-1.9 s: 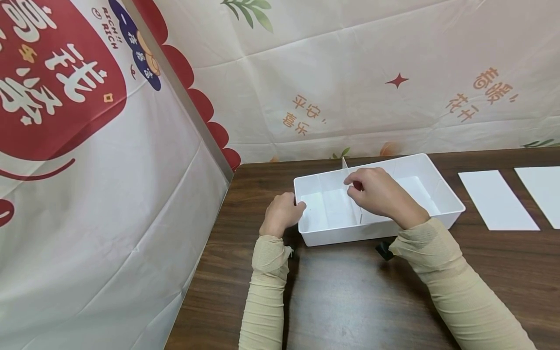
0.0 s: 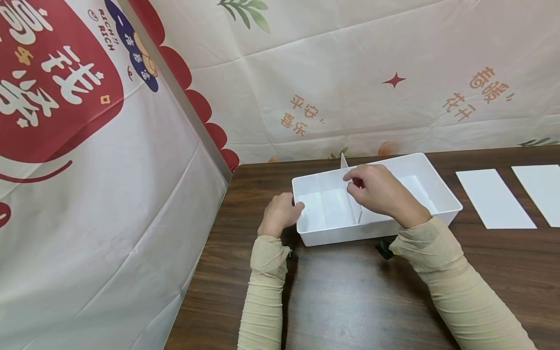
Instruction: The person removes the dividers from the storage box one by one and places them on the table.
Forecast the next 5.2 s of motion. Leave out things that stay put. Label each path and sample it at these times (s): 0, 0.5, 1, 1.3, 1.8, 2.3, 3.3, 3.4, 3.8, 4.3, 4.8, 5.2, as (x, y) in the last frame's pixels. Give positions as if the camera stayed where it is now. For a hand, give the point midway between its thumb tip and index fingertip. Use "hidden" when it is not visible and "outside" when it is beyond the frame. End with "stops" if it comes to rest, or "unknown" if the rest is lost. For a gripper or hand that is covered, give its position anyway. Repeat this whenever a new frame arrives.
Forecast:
white plastic divider: (352, 189) (353, 188) (354, 187) (354, 186) (355, 186) (357, 184) (359, 183) (360, 183) (367, 180) (376, 178) (398, 177) (424, 175)
right hand: (359, 182) (359, 181) (360, 179) (360, 179) (362, 178) (363, 175) (367, 172) (368, 172) (376, 169) (387, 167) (410, 165) (438, 165)

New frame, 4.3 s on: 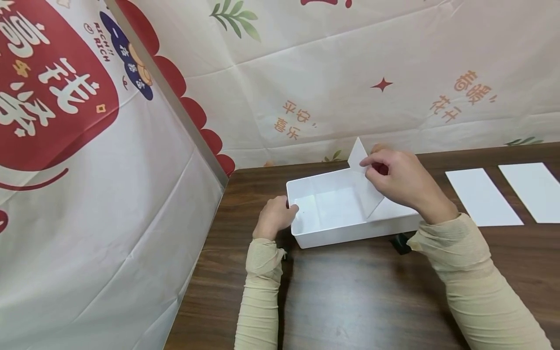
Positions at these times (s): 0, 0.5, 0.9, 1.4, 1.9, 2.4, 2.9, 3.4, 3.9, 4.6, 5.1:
white plastic divider: (366, 179) (386, 178) (411, 175) (448, 182) (473, 192) (489, 209) (505, 228) (515, 245) (519, 254) (522, 257) (527, 261)
right hand: (375, 168) (397, 166) (424, 165) (465, 171) (491, 182) (504, 198) (514, 217) (525, 234) (534, 242) (536, 251) (544, 261)

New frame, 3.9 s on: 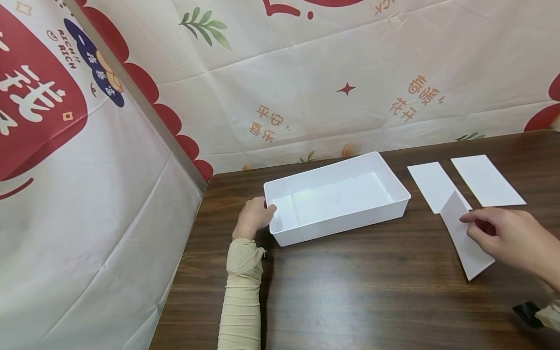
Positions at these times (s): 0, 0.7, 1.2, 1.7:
right hand: (476, 223) (479, 231) (486, 239) (485, 242)

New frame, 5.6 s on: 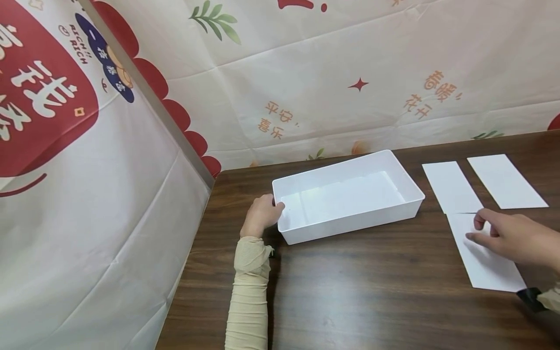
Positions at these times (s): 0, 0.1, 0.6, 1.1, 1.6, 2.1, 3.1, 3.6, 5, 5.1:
right hand: (483, 234) (478, 232) (444, 218) (399, 205) (358, 201) (335, 201) (311, 199) (303, 198) (305, 203) (305, 203)

